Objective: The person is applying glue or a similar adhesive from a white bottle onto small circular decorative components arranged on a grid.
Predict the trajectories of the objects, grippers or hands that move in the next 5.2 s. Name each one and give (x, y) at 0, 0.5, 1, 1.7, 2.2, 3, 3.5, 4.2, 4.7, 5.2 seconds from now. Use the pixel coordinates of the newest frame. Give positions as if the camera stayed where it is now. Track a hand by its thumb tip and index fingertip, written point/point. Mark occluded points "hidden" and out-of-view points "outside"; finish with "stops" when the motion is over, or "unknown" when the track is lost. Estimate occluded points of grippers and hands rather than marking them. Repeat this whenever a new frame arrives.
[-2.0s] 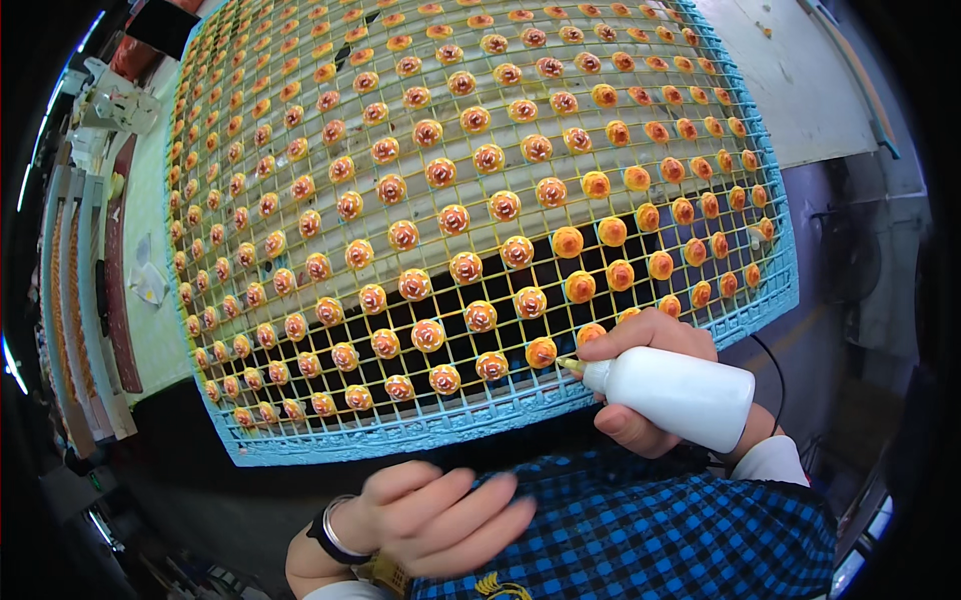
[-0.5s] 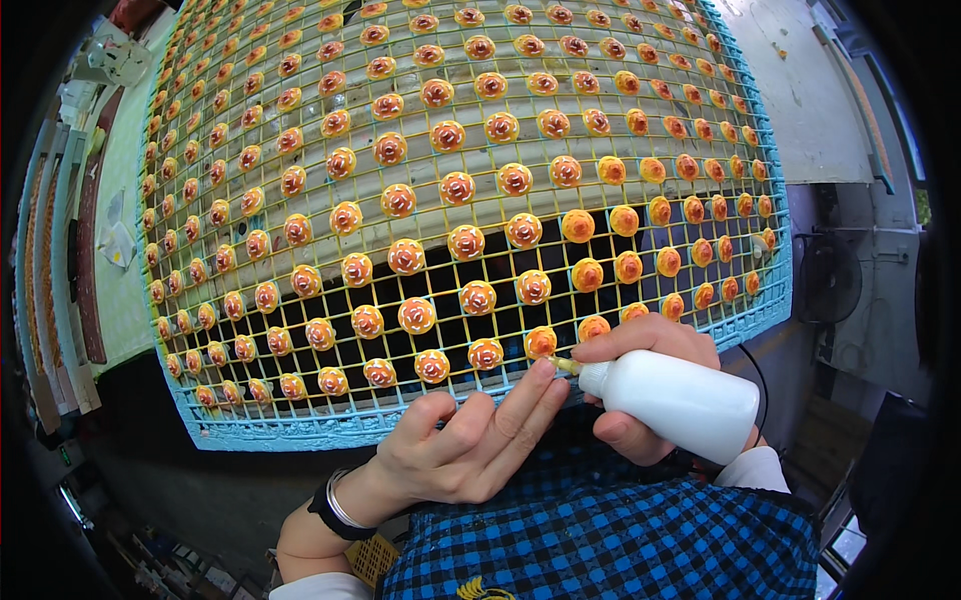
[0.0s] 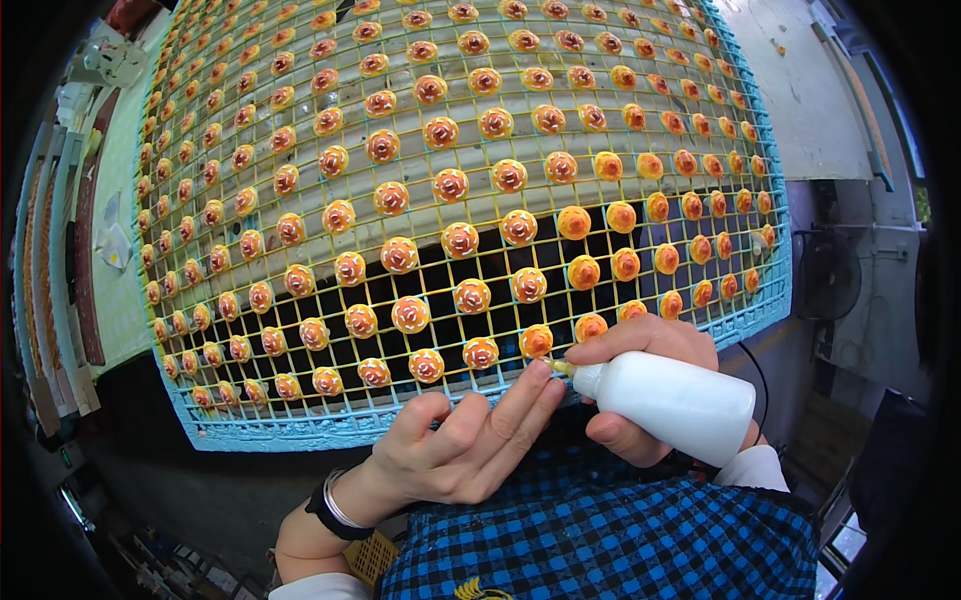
white squeeze bottle with needle tip: (668, 403) (682, 405) (680, 402) (675, 409) (666, 411) (687, 405) (687, 391) (688, 391) (675, 390) (687, 388)
right hand: (580, 432)/(592, 367) (592, 433)/(605, 369) (587, 425)/(604, 369) (583, 442)/(598, 370) (580, 454)/(593, 358) (594, 427)/(613, 372) (592, 415)/(613, 353) (596, 413)/(608, 352) (581, 409)/(598, 348) (593, 411)/(607, 356)

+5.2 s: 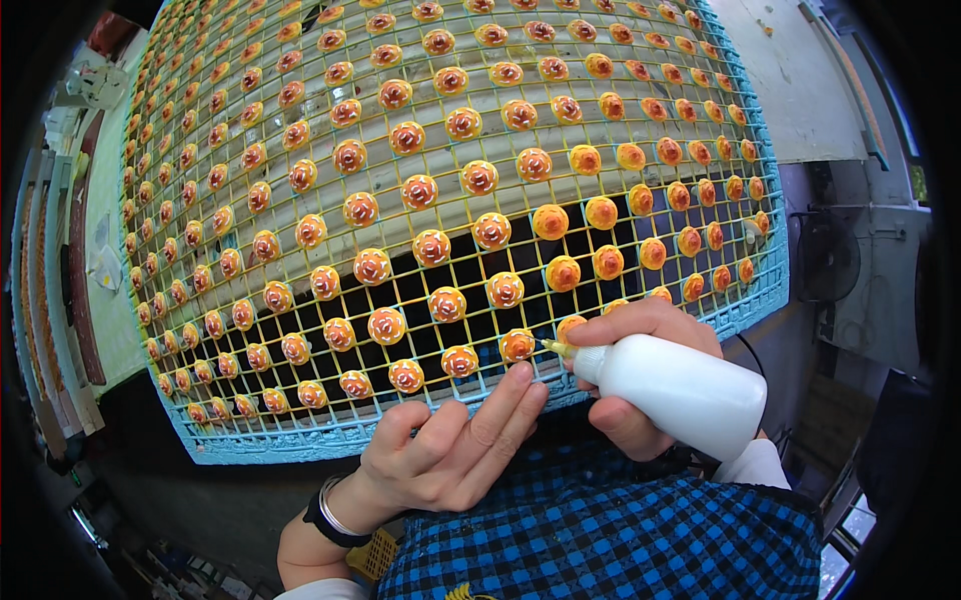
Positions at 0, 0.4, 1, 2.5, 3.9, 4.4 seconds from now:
white squeeze bottle with needle tip: (676, 391) (674, 393) (673, 399) (677, 398) (744, 363) (747, 305)
right hand: (576, 419)/(591, 360) (572, 420)/(589, 358) (573, 429)/(588, 352) (577, 427)/(595, 356) (669, 393)/(657, 304) (651, 323)/(645, 251)

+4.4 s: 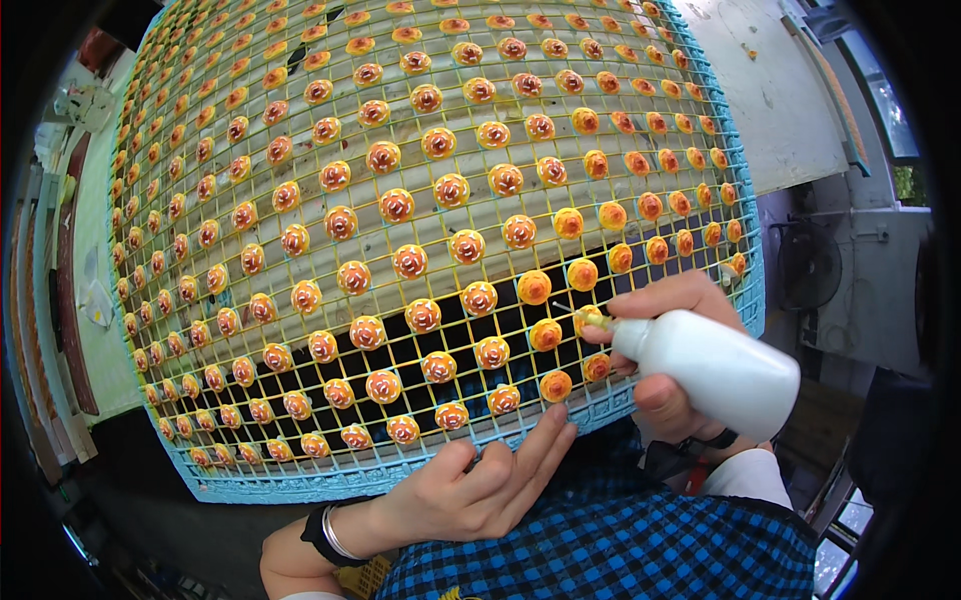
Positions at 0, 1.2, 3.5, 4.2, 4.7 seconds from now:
white squeeze bottle with needle tip: (712, 369) (668, 330) (670, 344) (691, 330) (688, 323)
right hand: (622, 390)/(619, 316) (575, 347)/(584, 300) (581, 367)/(590, 316) (605, 352)/(608, 312) (603, 339)/(610, 302)

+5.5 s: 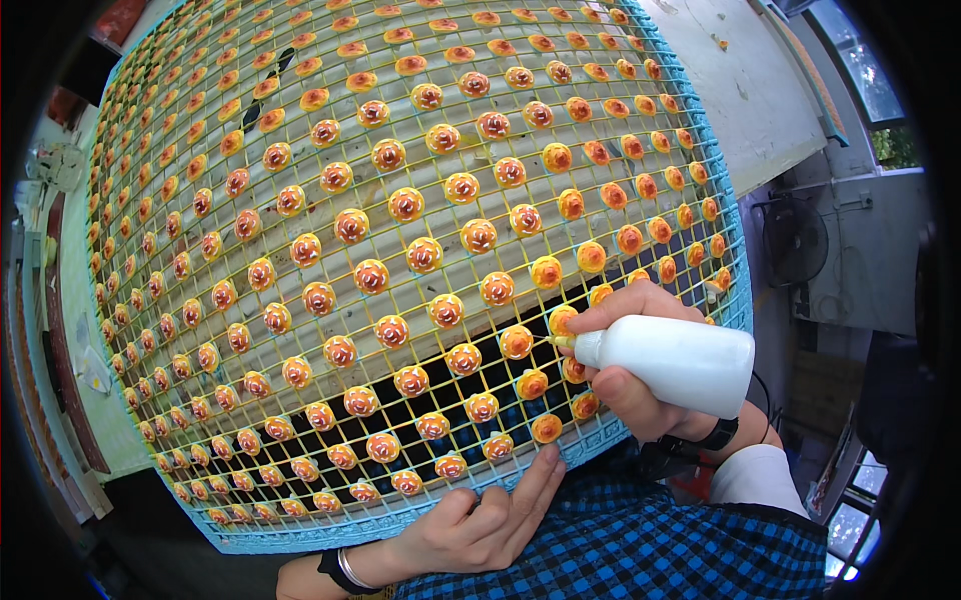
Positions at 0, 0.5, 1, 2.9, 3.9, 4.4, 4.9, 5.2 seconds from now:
white squeeze bottle with needle tip: (671, 363) (658, 360) (663, 360) (667, 368) (671, 364) (658, 373) (680, 383) (688, 416)
right hand: (582, 389)/(588, 340) (570, 385)/(575, 336) (571, 386)/(579, 337) (580, 396)/(582, 349) (582, 384)/(586, 349) (567, 405)/(571, 341) (595, 420)/(590, 350) (616, 460)/(604, 378)

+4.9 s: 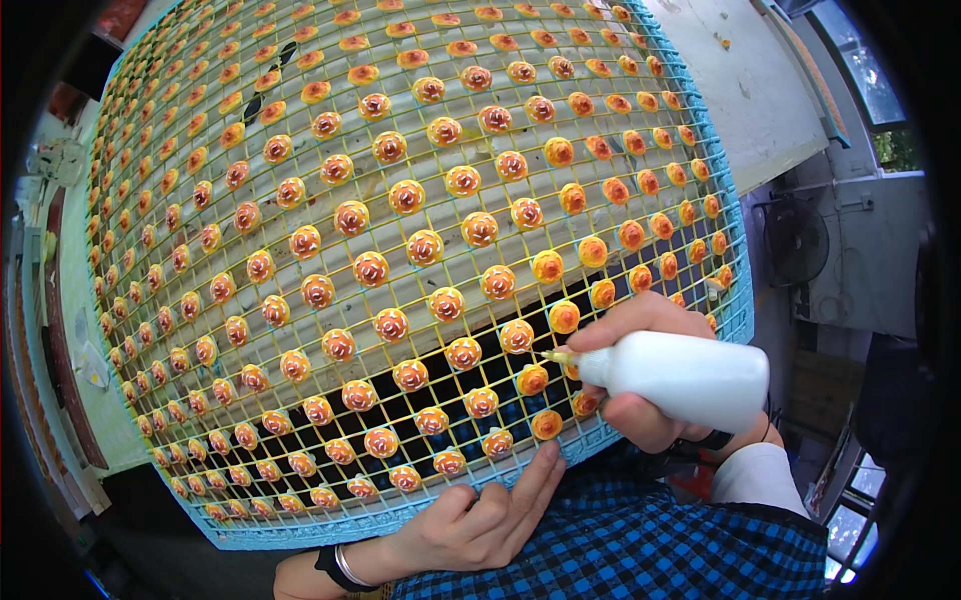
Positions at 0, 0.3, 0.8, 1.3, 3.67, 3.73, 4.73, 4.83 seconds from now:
white squeeze bottle with needle tip: (682, 379) (690, 413) (664, 421) (661, 421) (679, 419) (681, 417) (680, 406) (682, 401)
left hand: (527, 493)/(552, 464) (536, 496)/(571, 463) (541, 454)/(566, 410) unknown
right hand: (596, 416)/(591, 346) (616, 457)/(604, 374) (582, 454)/(585, 381) (574, 455)/(583, 384) (595, 443)/(605, 390) (597, 440)/(607, 388) (596, 432)/(603, 373) (597, 429)/(601, 372)

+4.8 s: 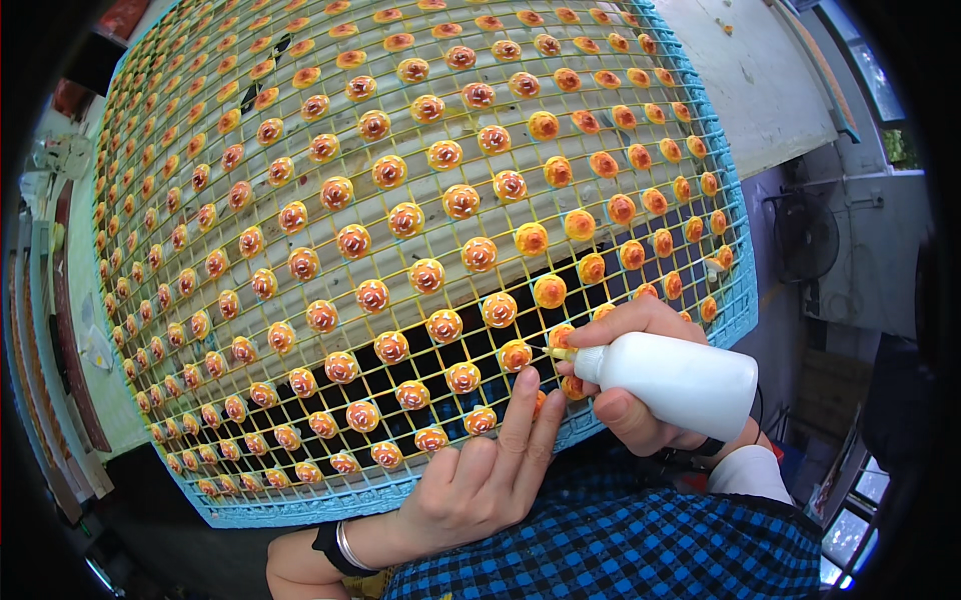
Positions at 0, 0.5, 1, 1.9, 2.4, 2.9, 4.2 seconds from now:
white squeeze bottle with needle tip: (673, 382) (658, 384) (666, 384) (668, 391) (669, 387) (669, 387) (655, 400)
left hand: (540, 435)/(554, 391) (541, 434)/(554, 389) (537, 435)/(552, 393) (552, 437)/(537, 401) (534, 434)/(553, 392) stops
right hand: (580, 409)/(588, 350) (570, 409)/(575, 356) (576, 412)/(580, 352) (582, 425)/(585, 360) (583, 416)/(587, 359) (579, 416)/(588, 358) (563, 434)/(571, 369)

